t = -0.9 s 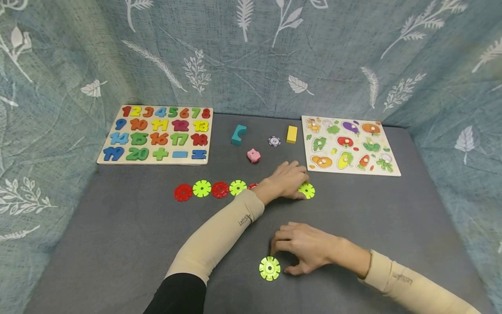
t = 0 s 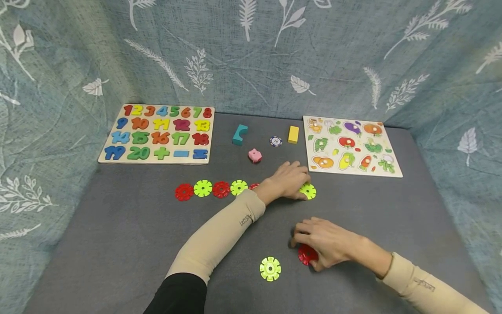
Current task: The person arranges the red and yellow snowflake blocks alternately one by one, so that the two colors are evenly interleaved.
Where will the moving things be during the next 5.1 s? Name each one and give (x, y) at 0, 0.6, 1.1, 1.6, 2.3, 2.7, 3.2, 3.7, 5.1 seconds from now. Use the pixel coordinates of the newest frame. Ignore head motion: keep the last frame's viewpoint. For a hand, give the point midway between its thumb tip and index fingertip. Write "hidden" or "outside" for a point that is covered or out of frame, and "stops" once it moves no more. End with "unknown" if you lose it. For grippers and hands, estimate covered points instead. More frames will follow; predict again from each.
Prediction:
red snowflake block: (307, 254) (308, 255) (308, 257) (312, 250) (325, 213) (328, 200) (327, 195) stops
right hand: (290, 253) (290, 254) (292, 256) (297, 249) (308, 213) (311, 200) (310, 194) stops

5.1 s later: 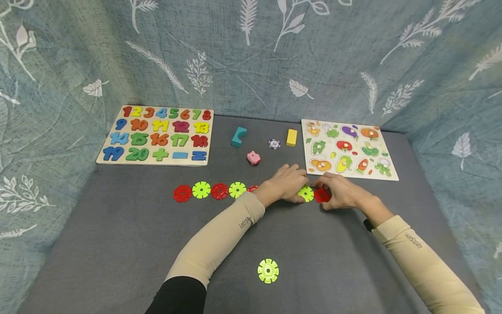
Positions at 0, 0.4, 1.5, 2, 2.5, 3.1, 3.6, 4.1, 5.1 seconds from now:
yellow snowflake block: (267, 270) (267, 270) (267, 270) (268, 272) (268, 274) (268, 276) (274, 269) (297, 247) (342, 202)
left hand: (293, 193) (294, 193) (294, 193) (303, 193) (310, 195) stops
right hand: (305, 195) (305, 196) (264, 265) (259, 275) (257, 276) (255, 276) (259, 267) (283, 245) (326, 202)

